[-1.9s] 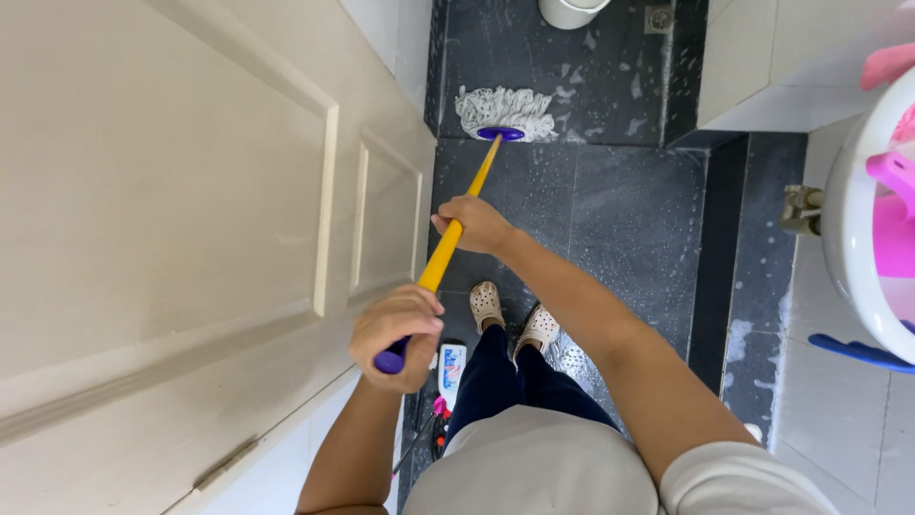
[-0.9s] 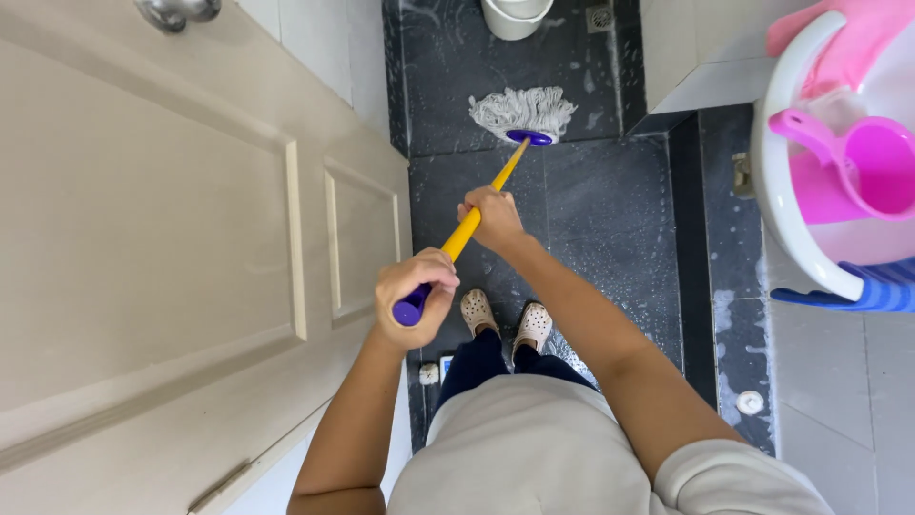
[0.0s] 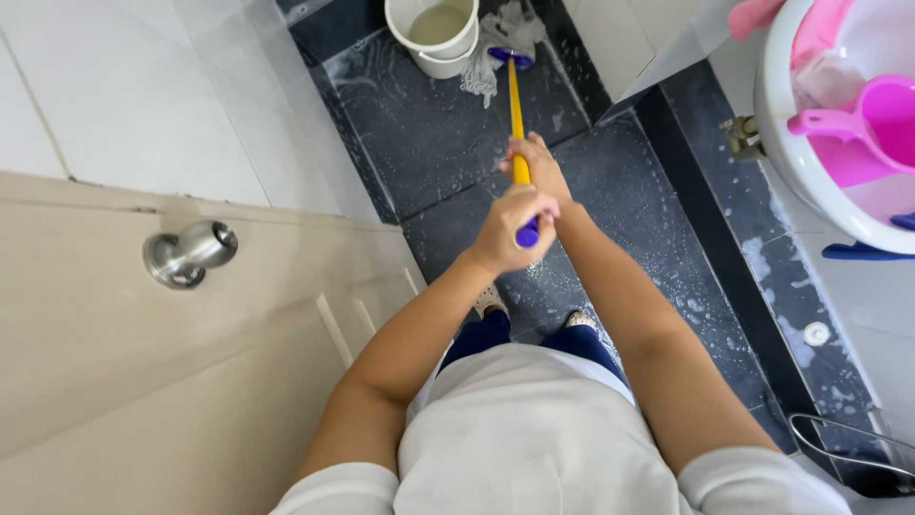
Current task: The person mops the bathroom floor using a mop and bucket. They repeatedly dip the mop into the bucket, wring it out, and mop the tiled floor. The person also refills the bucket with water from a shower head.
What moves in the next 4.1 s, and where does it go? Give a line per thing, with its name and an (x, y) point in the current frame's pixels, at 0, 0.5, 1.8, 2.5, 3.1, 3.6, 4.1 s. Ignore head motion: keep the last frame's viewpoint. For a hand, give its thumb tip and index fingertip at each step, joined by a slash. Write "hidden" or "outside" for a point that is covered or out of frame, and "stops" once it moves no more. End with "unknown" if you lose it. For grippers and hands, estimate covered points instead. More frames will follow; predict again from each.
string mop with yellow and purple handle: (518, 132) (518, 105) outside outside outside outside (394, 40)
left hand: (547, 218)/(549, 216) (461, 105)/(449, 92) outside outside outside outside outside
right hand: (506, 168)/(509, 154) (466, 153)/(468, 128) outside (529, 5)/outside outside (494, 22)/(480, 22) (432, 72)/(412, 81)

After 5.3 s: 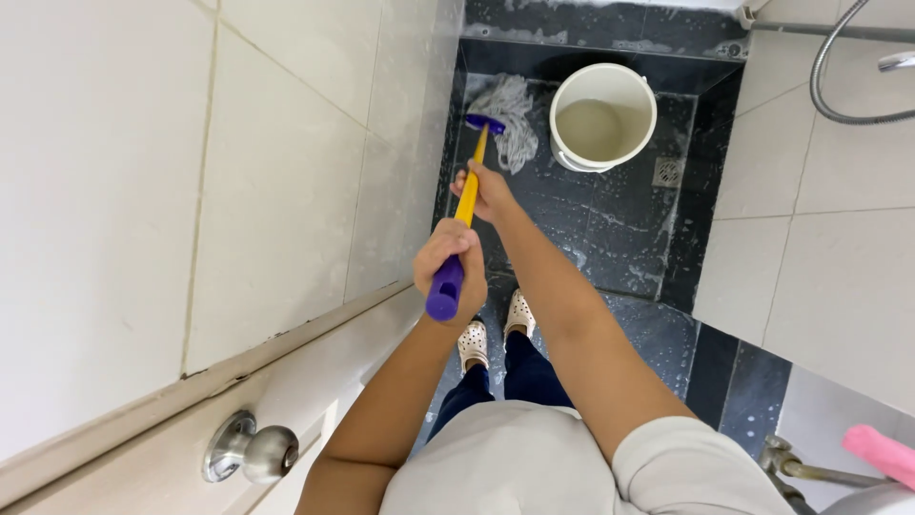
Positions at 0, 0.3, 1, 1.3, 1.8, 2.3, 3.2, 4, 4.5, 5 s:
string mop with yellow and purple handle: (472, 183) (478, 150) (639, 191) (664, 203) (805, 156) (879, 158) (756, 125) outside outside outside
left hand: (476, 236)/(461, 244) (480, 170)/(474, 171) (791, 289)/(797, 265) (750, 235)/(746, 218) outside outside outside outside outside outside
right hand: (467, 164)/(463, 169) (496, 150)/(484, 144) (590, 205)/(592, 193) (609, 212)/(618, 198) (719, 170)/(727, 156) (735, 148)/(741, 139) (686, 163)/(697, 153) (883, 31)/(898, 11) outside outside

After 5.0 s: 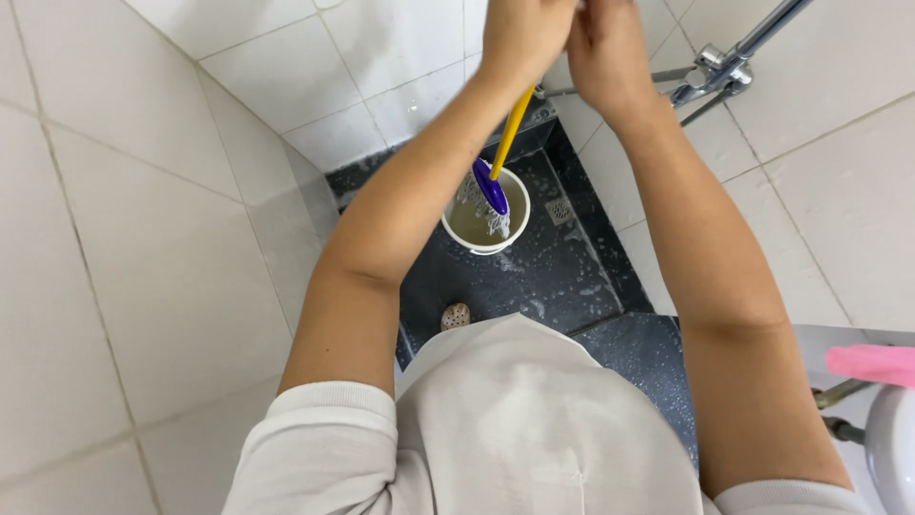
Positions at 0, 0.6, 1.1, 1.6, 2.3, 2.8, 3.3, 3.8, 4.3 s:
string mop with yellow and purple handle: (512, 126) (517, 126) (540, 123) (596, 88) (533, 152) (506, 106) (504, 117) (501, 110) (468, 85)
left hand: outside/(572, 7) (506, 156)/(510, 148) (542, 146)/(540, 134) (604, 100)/(607, 81) (508, 166)/(518, 157) (519, 109)/(511, 102) (543, 41)/(538, 55) (507, 117)/(503, 109) (478, 90)/(473, 87)
right hand: (572, 14)/(567, 1) (496, 135)/(503, 111) (540, 91)/(545, 91) unknown

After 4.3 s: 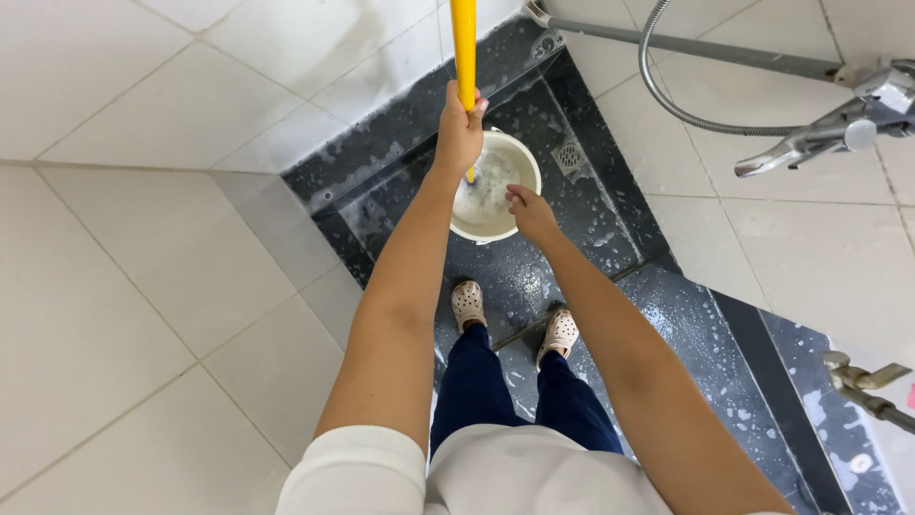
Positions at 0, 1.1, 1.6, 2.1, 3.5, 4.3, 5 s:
string mop with yellow and purple handle: (466, 93) (469, 108) (488, 115) (525, 118) (505, 165) (531, 142) (503, 163)
left hand: (483, 100)/(474, 95) (481, 110)/(473, 102) (507, 116)/(491, 110) (558, 109)/(525, 96) (523, 156)/(506, 153) (554, 134)/(536, 121) (519, 170)/(514, 173)
right hand: (514, 197)/(507, 186) (517, 189)/(520, 175) (532, 191)/(528, 181) (527, 176)/(516, 161) (526, 196)/(515, 180) (532, 182)/(517, 161) (534, 199)/(523, 183)

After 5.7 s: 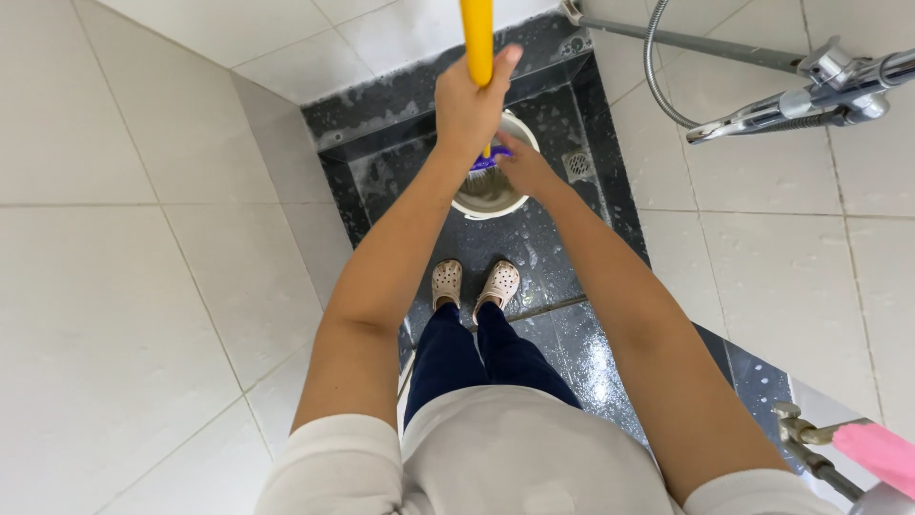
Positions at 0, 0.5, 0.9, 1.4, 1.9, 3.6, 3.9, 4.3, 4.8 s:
string mop with yellow and purple handle: (480, 74) (493, 118) (515, 113) (520, 142) (505, 138) (434, 131) (403, 141) (368, 153) (327, 129)
left hand: (518, 52)/(504, 74) (533, 36)/(512, 58) (519, 119)/(505, 108) (505, 119)/(500, 112) (491, 111)/(484, 106) unknown
right hand: (499, 158)/(495, 132) (477, 130)/(480, 113) (489, 148)/(485, 126) (502, 143)/(502, 138) (493, 141)/(490, 124) (423, 243)/(413, 224) (392, 267)/(382, 250) (378, 262)/(360, 242) (350, 235)/(340, 217)

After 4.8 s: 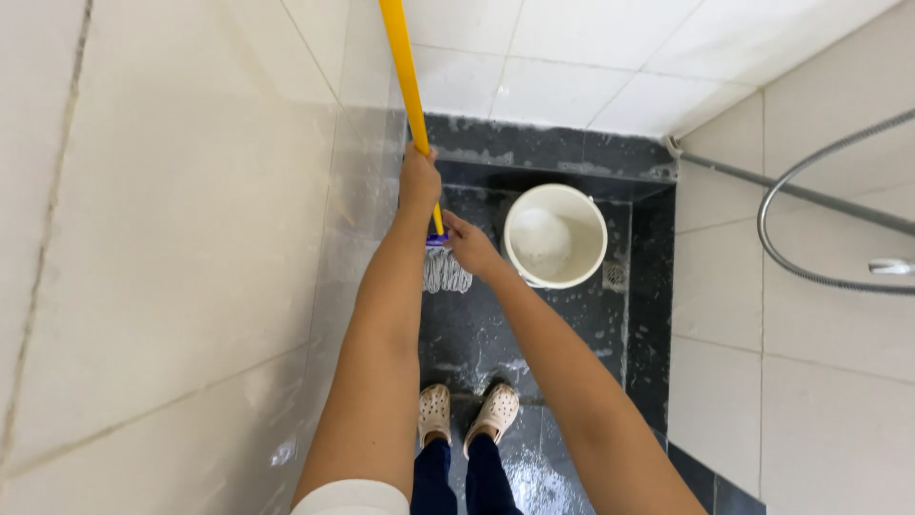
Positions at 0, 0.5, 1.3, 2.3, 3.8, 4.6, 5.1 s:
string mop with yellow and purple handle: (420, 140) (426, 161) (415, 203) stops
white plastic bucket: (555, 236) (555, 236) (555, 236) (553, 290) (463, 349) (472, 353) (484, 332)
left hand: (432, 146)/(422, 141) (446, 176)/(435, 165) (524, 279)/(513, 274) (515, 319)/(511, 323) (480, 339)/(477, 344) (512, 336)/(505, 342) (539, 315)/(530, 319)
right hand: (450, 231)/(444, 210) (485, 246)/(481, 230) (560, 299)/(564, 297) (565, 339)/(576, 339) (485, 369)/(486, 368) (510, 369)/(504, 369) (533, 347)/(519, 347)

